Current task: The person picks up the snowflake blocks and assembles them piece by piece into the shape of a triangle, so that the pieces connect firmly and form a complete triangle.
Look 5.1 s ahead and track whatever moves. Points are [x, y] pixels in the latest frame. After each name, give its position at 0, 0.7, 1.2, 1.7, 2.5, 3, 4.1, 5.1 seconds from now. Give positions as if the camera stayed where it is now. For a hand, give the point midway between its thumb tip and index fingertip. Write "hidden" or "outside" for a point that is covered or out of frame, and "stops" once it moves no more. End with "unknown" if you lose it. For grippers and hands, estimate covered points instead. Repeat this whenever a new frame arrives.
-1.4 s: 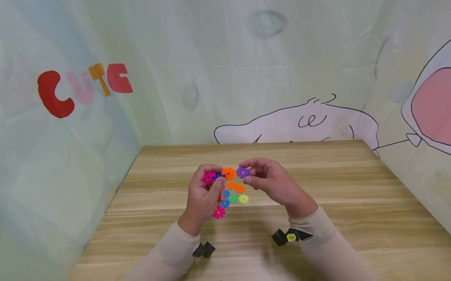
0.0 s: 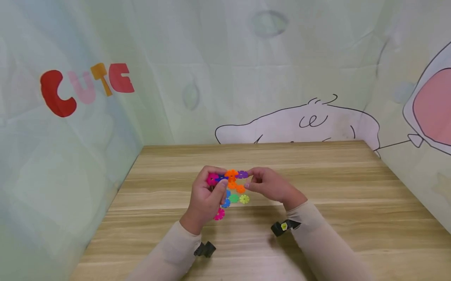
yellow snowflake block: [245, 199] [245, 203] [246, 207] [244, 193] [250, 170] [249, 170] stops
orange snowflake block: [240, 189] [240, 189] [240, 189] [240, 189] [240, 189] [240, 189] [241, 189] [251, 192]
right hand: [235, 182] [240, 202] [239, 206] [235, 192] [241, 169] [239, 170] [235, 195] [242, 192]

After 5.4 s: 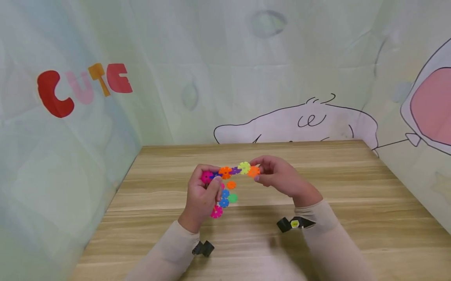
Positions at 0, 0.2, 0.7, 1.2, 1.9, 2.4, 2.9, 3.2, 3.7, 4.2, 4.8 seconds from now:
multicolored snowflake block assembly: [214, 176] [215, 176] [216, 177] [216, 176] [221, 177] [223, 178] [226, 175] [225, 175] [213, 186] stops
purple snowflake block: [235, 170] [235, 171] [237, 173] [237, 172] [240, 176] [242, 174] [244, 172] [244, 172] [231, 184] [232, 188] [229, 182]
yellow snowflake block: [244, 168] [244, 168] [246, 171] [246, 169] [250, 177] [252, 175] [254, 172] [249, 177] [240, 186] [240, 188] [238, 180]
orange snowflake block: [254, 171] [257, 166] [257, 168] [255, 167] [255, 175] [260, 176] [263, 171] [261, 169] hidden hidden [247, 179]
left hand: [212, 173] [213, 174] [214, 176] [214, 175] [215, 172] [214, 170] [211, 166] [204, 163] [196, 160] [196, 160] [190, 159]
right hand: [243, 172] [247, 167] [245, 170] [244, 168] [232, 179] [233, 177] [236, 170] [235, 168] [224, 179] [225, 180] [233, 181]

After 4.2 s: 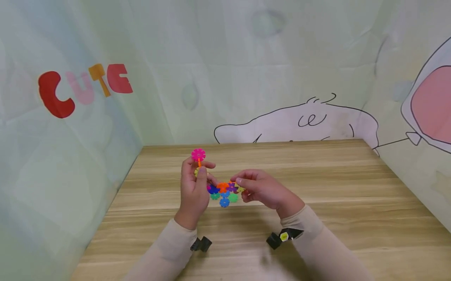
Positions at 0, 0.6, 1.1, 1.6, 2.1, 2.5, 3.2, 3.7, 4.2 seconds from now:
multicolored snowflake block assembly: [214, 188] [211, 187] [213, 188] [214, 191] [213, 190] [212, 191] [220, 201] stops
purple snowflake block: [233, 187] [230, 182] [232, 184] [232, 187] [232, 188] [232, 189] [239, 203] [238, 208] [235, 206]
yellow snowflake block: [240, 187] [239, 180] [241, 182] [242, 185] [241, 187] [241, 188] [248, 205] [247, 211] [244, 210]
orange snowflake block: hidden [248, 179] [250, 181] [252, 185] [251, 189] [250, 189] [255, 208] [254, 214] [251, 214]
orange snowflake block: hidden hidden hidden hidden [245, 165] [237, 164] [226, 165] [228, 169] [225, 166]
left hand: [197, 160] [190, 159] [192, 159] [194, 161] [187, 157] [188, 158] [203, 168] [208, 170] [206, 165]
right hand: [225, 180] [234, 181] [224, 184] [229, 185] [233, 165] [227, 166] [216, 167] [216, 170] [218, 167]

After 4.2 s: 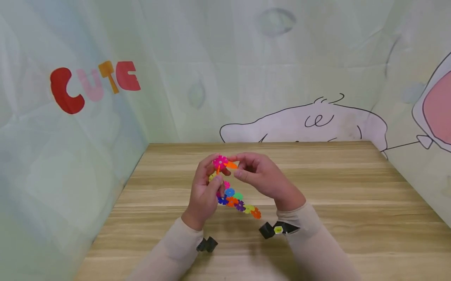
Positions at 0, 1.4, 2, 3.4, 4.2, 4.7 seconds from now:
multicolored snowflake block assembly: [223, 200] [218, 192] stops
purple snowflake block: [240, 205] [237, 193] [238, 197] stops
yellow snowflake block: [249, 209] [246, 193] [248, 199] stops
orange snowflake block: [256, 213] [256, 197] [257, 202] stops
orange snowflake block: [231, 165] [213, 155] [218, 158] [217, 158] [212, 157] [213, 157]
light green snowflake block: [238, 196] hidden [239, 160] [226, 157] [221, 156] [221, 156]
left hand: [211, 164] [194, 157] [200, 160] [199, 161] [194, 160] [194, 160]
right hand: [223, 165] [233, 196] [230, 159] [231, 157] [221, 200] [225, 202]

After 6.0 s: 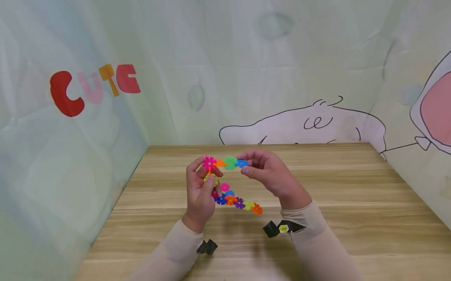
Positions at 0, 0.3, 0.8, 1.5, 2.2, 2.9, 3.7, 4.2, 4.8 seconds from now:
orange snowflake block: [220, 163] [222, 165] [222, 164] [219, 170] [219, 174] [215, 171] stops
light green snowflake block: [230, 163] [232, 165] [232, 162] [230, 168] [228, 171] [225, 169] stops
blue snowflake block: [242, 163] [243, 165] [242, 162] [242, 167] [239, 170] [236, 168] stops
blue snowflake block: [230, 194] [230, 194] [230, 194] [230, 194] [230, 194] [230, 194] [238, 197] [239, 195] [247, 162]
left hand: [202, 166] [205, 167] [205, 168] [206, 169] [214, 171] [209, 169] stops
right hand: [231, 165] [232, 167] [232, 165] [231, 168] [228, 172] [229, 172] [230, 199] [231, 194] [237, 161]

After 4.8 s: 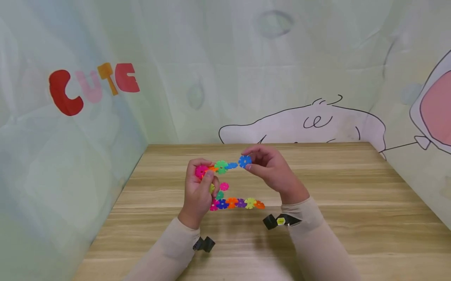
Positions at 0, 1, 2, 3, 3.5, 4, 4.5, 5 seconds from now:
blue snowflake block: [245, 161] [241, 162] [234, 158] [234, 158] [236, 161] [239, 164] [241, 168] [240, 169]
teal green snowflake block: [220, 195] [220, 195] [223, 195] [237, 193] [250, 161] [250, 163] [252, 166] [252, 168]
right hand: [236, 160] [233, 162] [221, 200] [228, 191] [240, 162] [240, 164] [240, 168] [240, 168]

